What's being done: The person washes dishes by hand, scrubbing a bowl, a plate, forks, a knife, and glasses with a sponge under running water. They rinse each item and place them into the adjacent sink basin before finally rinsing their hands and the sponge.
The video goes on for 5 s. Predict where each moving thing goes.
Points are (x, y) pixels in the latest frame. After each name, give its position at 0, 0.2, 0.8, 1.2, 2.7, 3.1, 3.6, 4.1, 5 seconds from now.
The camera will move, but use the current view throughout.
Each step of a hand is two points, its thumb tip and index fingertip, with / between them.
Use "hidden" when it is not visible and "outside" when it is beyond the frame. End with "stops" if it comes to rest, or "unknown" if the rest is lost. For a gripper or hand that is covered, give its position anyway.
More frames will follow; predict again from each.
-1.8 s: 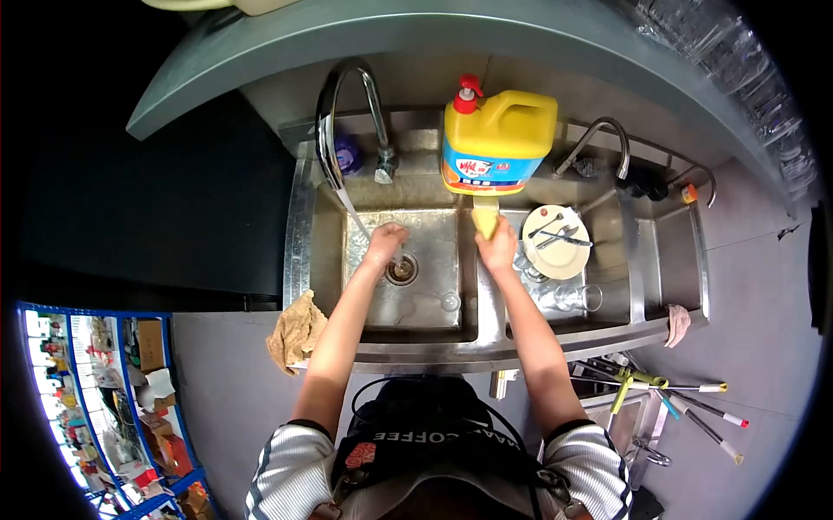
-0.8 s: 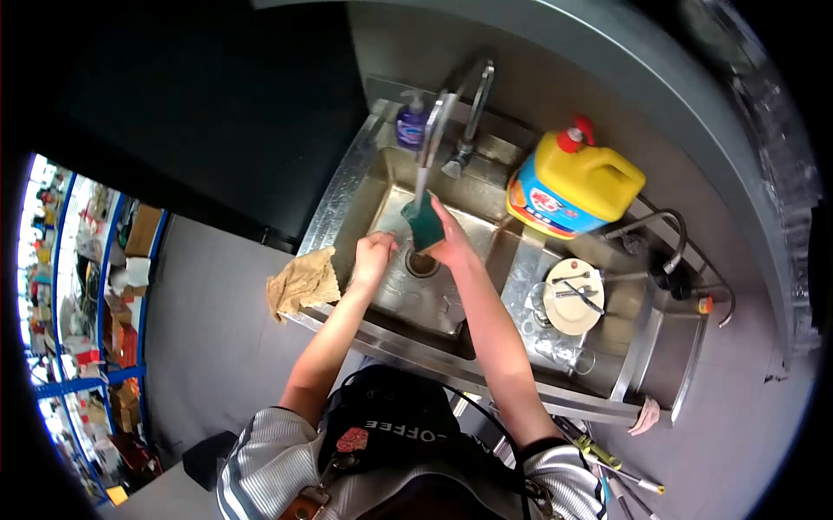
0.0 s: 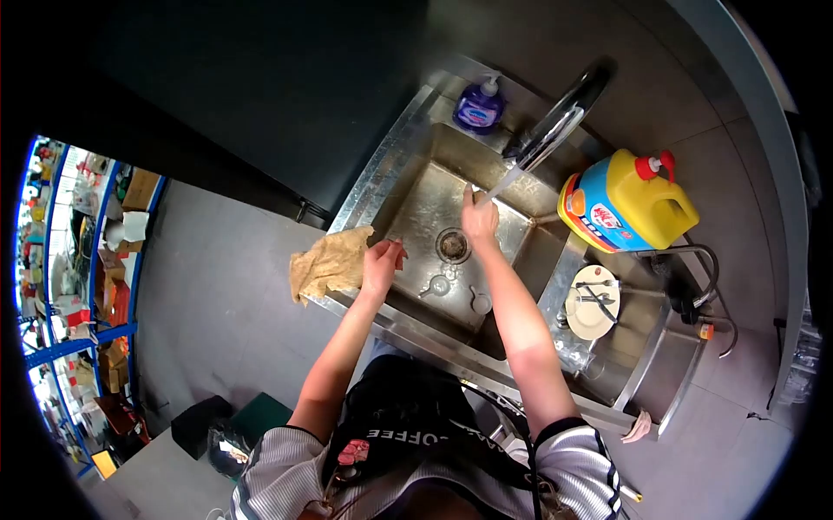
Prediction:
yellow and green sponge: (476, 198) (471, 196) (465, 205) (462, 211) (456, 202) (480, 219) (460, 192) (467, 210) (658, 258)
left hand: (398, 238)/(403, 256) (409, 240)/(414, 253) (497, 194)/(492, 200) (426, 192)/(431, 197) (406, 221)/(412, 225) (403, 225)/(409, 230) (398, 226)/(403, 230) (406, 231)/(411, 236) (662, 182)/(645, 188)
right hand: (467, 190)/(470, 201) (460, 207)/(474, 194) (483, 218)/(503, 189) (465, 208)/(456, 193) (458, 202)/(465, 196) (473, 229)/(499, 202) (483, 174)/(464, 171) (483, 188)/(477, 199) (669, 257)/(657, 233)

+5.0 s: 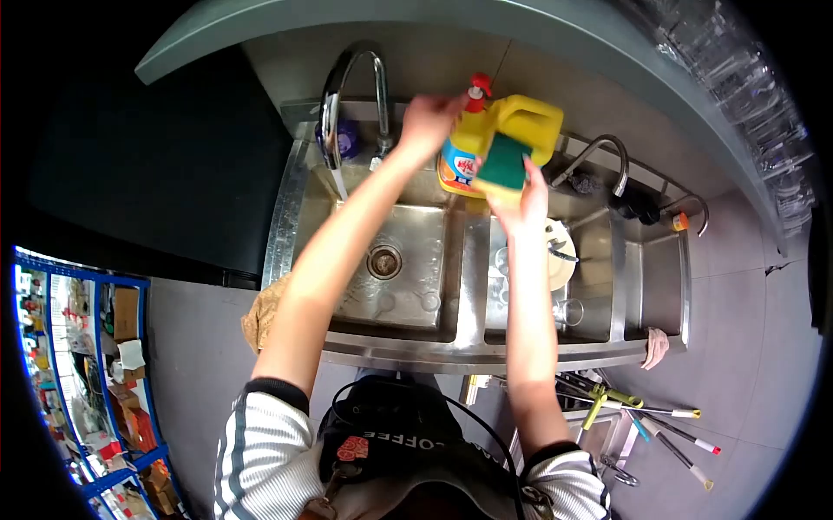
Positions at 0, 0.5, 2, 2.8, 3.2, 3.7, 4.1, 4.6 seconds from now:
yellow and green sponge: (504, 166) (493, 121) (447, 250) (386, 243) (435, 276) (456, 285) (457, 282) (452, 290)
left hand: (465, 100)/(456, 116) (492, 74)/(469, 81) (318, 286)/(326, 299) (306, 301)/(311, 311) (369, 212)/(376, 221) (375, 161)/(376, 172) (375, 153)/(367, 169) (391, 300)/(386, 286)
right hand: (525, 159)/(501, 146) (515, 111)/(496, 105) (463, 226)/(432, 231) (401, 230)/(381, 227) (455, 260)/(431, 254) (480, 271)/(455, 262) (479, 268)/(454, 260) (475, 274)/(449, 268)

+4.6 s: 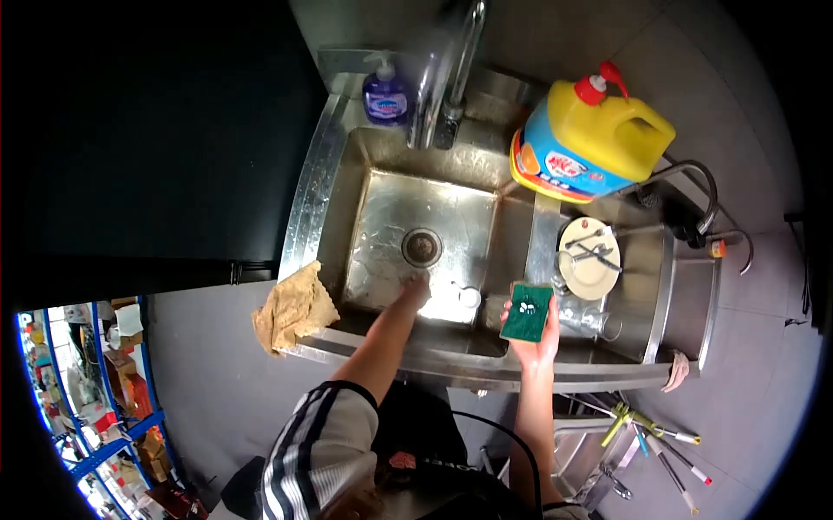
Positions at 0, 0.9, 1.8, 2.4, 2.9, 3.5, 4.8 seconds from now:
yellow and green sponge: (526, 312) (486, 295) (433, 275) (434, 272) (469, 256) (471, 234) (461, 235)
small white cup with handle: (422, 286) (430, 262) (426, 255) (430, 254) (417, 271) (447, 254) (454, 241)
left hand: (426, 292)/(421, 275) (424, 247)/(439, 244) (418, 238)/(433, 251) (413, 220)/(436, 251) (416, 242)/(434, 265) (452, 250)/(434, 252) (435, 249)/(441, 263)
right hand: (555, 297)/(524, 285) (507, 286)/(494, 274) (430, 283)/(427, 272) (434, 278)/(432, 270) (470, 255)/(474, 242) (458, 229)/(457, 227) (440, 239)/(452, 228)

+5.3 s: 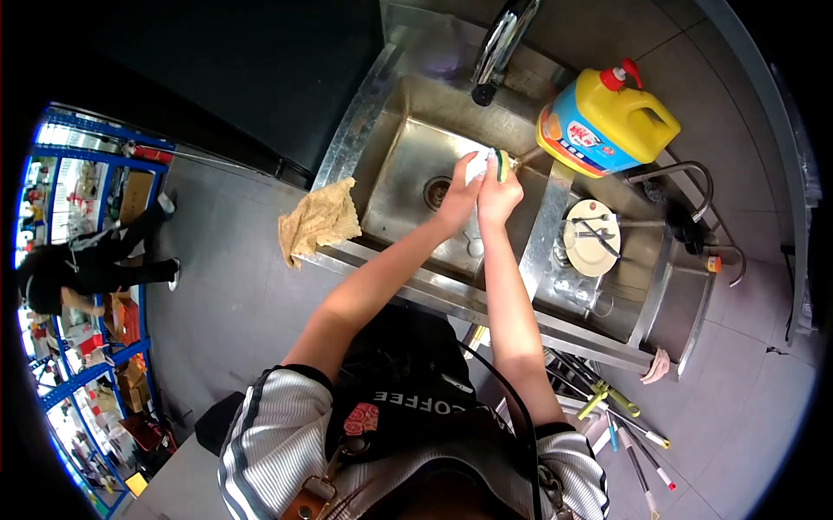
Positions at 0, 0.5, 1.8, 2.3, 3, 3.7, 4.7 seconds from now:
yellow and green sponge: (500, 165) (475, 167) (476, 185) (515, 220) (523, 233) (532, 227) (501, 162)
small white cup with handle: (478, 166) (438, 162) (454, 178) (445, 205) (437, 229) hidden hidden
small white cup with handle: (475, 247) (475, 247) (475, 247) (475, 247) (481, 243) (488, 197) (490, 166)
left hand: (482, 176)/(475, 162) (435, 149)/(447, 146) (459, 174)/(460, 168) (437, 225)/(440, 216) (477, 246)/(481, 231) (475, 201)/(476, 193) (483, 148)/(501, 155)
right hand: (494, 158)/(495, 163) (471, 172)/(487, 163) (474, 173)/(472, 189) (515, 213)/(518, 217) (529, 231)/(527, 233) (532, 230)/(534, 225) (498, 178)/(504, 156)

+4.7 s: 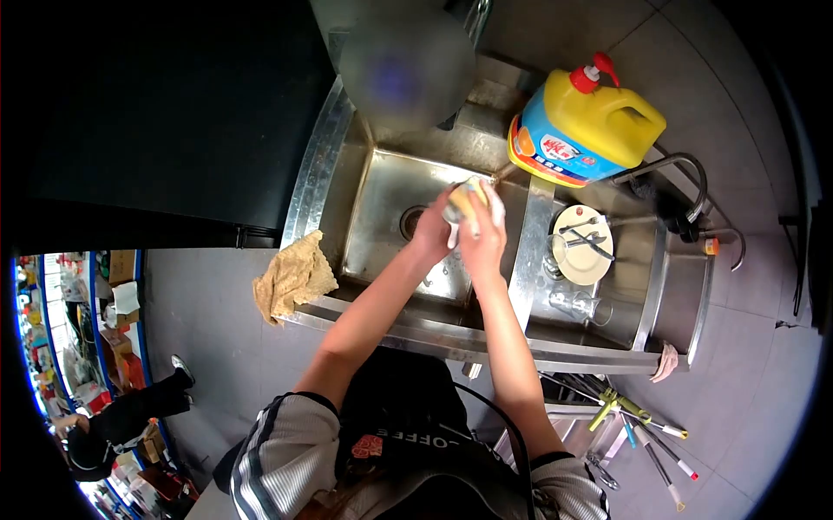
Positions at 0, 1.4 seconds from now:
yellow and green sponge: (469, 199) (473, 215)
small white cup with handle: (454, 212) (467, 256)
left hand: (447, 185)/(468, 189) (466, 209)/(474, 231)

